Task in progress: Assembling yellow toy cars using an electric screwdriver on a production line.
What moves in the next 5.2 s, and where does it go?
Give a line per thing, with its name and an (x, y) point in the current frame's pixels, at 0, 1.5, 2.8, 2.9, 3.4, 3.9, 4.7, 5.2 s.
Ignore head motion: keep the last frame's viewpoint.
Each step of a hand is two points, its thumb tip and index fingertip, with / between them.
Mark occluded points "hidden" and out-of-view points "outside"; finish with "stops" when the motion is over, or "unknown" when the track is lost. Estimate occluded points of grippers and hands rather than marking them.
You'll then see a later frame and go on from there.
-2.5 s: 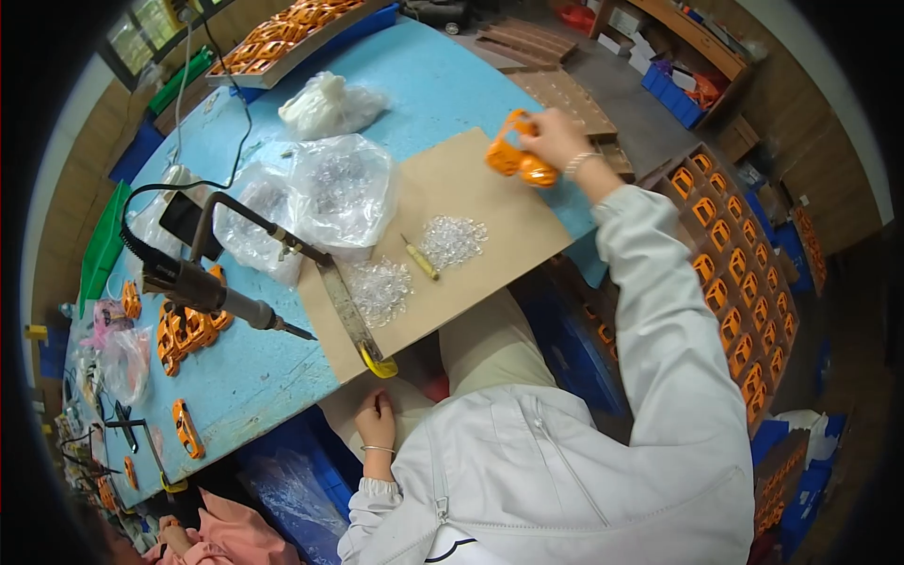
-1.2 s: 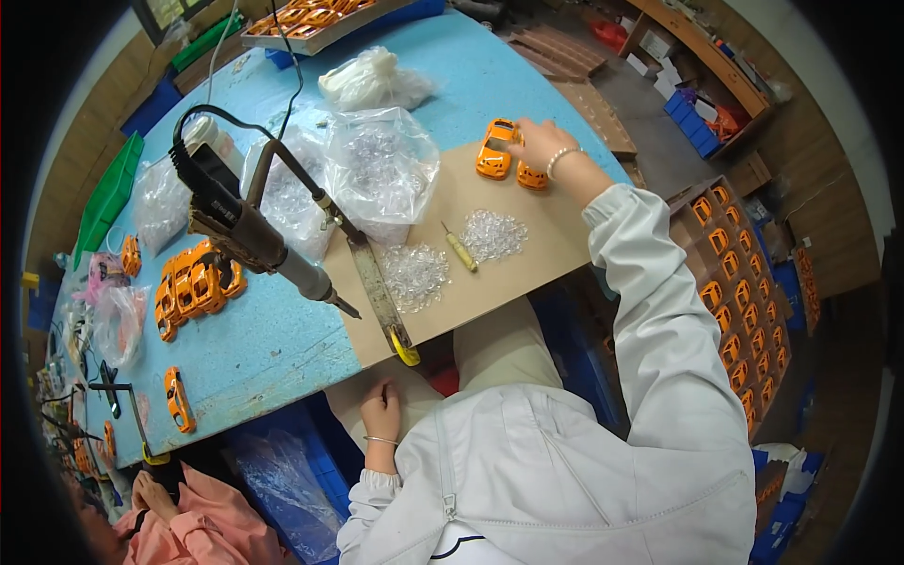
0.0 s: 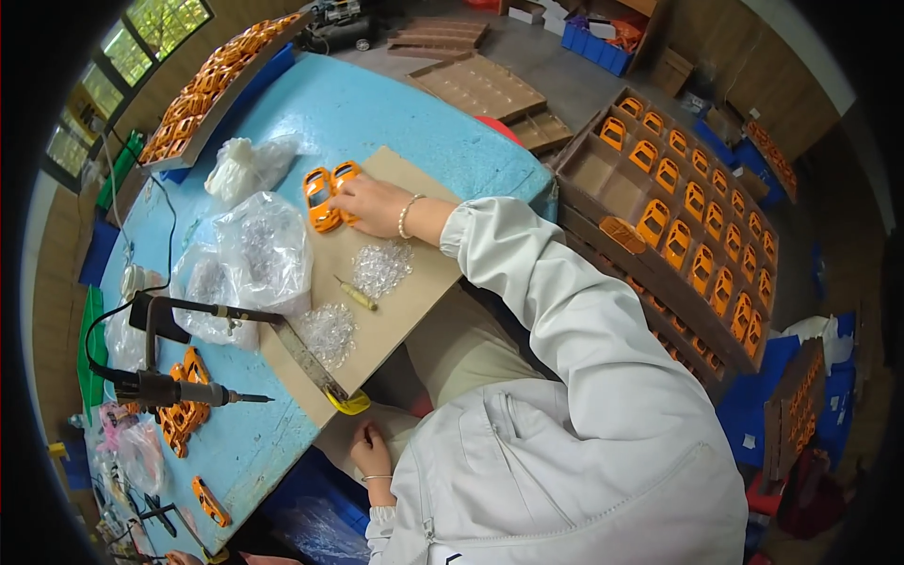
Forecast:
pair of orange toy car shells: (746, 323) (746, 323) (746, 323) (746, 323) (741, 317) (604, 184) (334, 196) (334, 196)
right hand: (354, 224)/(330, 208) (489, 156)/(490, 134) (504, 145)/(502, 123) (638, 177)/(635, 165) (742, 322)/(747, 306) (609, 173)/(602, 139) (452, 141)/(449, 123) (747, 268)/(753, 255)

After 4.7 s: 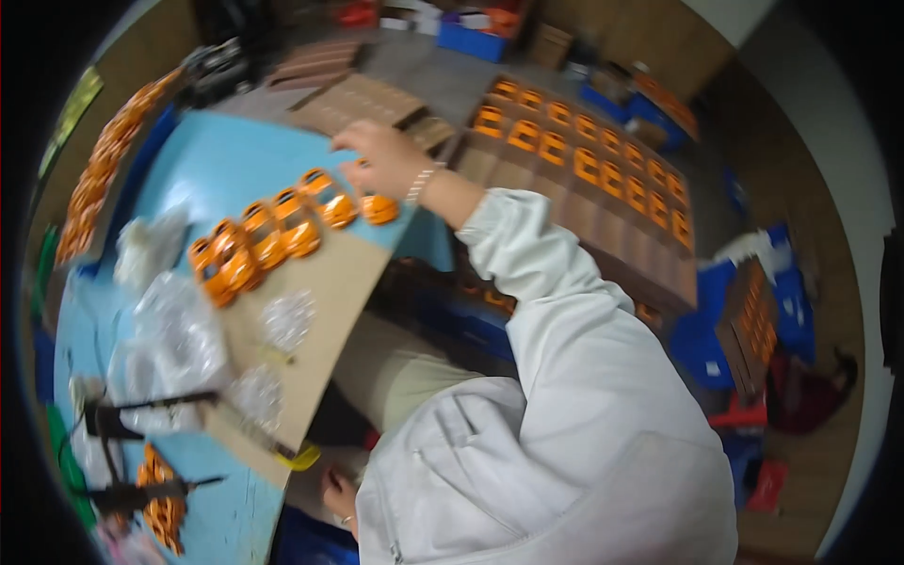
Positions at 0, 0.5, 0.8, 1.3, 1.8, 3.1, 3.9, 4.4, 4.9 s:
orange toy car shell: (658, 210) (658, 210) (658, 210) (667, 220) (454, 170) (273, 223) stops
orange toy car shell: (681, 229) hidden hidden hidden (514, 183) (307, 209) stops
orange toy car shell: (612, 179) (612, 179) (612, 179) (612, 179) hidden (624, 188) (363, 179) (342, 190) (342, 190)
orange toy car shell: (636, 195) (636, 195) (636, 195) (636, 195) hidden (645, 198) (418, 180) (406, 365) (356, 479)
left hand: (334, 470)/(331, 465) (336, 464)/(331, 461) (342, 464)/(339, 460) (345, 462)/(343, 457) (348, 463)/(345, 458) (339, 462)/(336, 460) (347, 467)/(347, 463) (382, 466)/(373, 458) (308, 481)/(325, 464)
right hand: (345, 169)/(340, 150) (672, 225)/(676, 211) (678, 229)/(681, 214) (679, 227)/(681, 213) (480, 156)/(477, 133) (631, 194)/(634, 180) (365, 169)/(361, 152) (363, 356)/(340, 362) (336, 285)/(335, 279)

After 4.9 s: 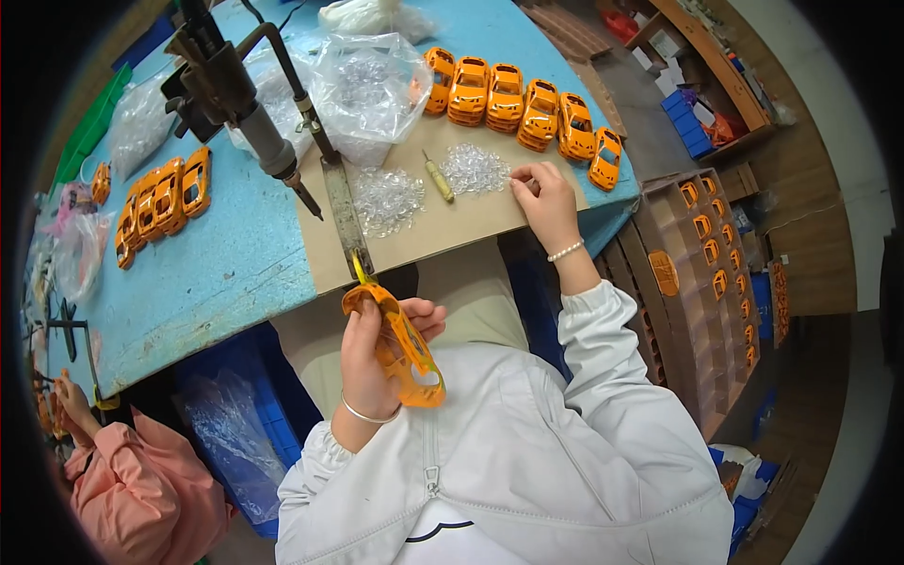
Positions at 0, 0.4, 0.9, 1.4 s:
orange toy car shell: (397, 346) (402, 346) (401, 354) (412, 392)
left hand: (374, 306)/(403, 305) (363, 301)/(389, 296) (375, 314)/(388, 305) (443, 394)/(402, 363)
right hand: (517, 182)/(519, 178) (514, 191)/(516, 185) (428, 298)/(419, 289) (424, 376)/(414, 365)

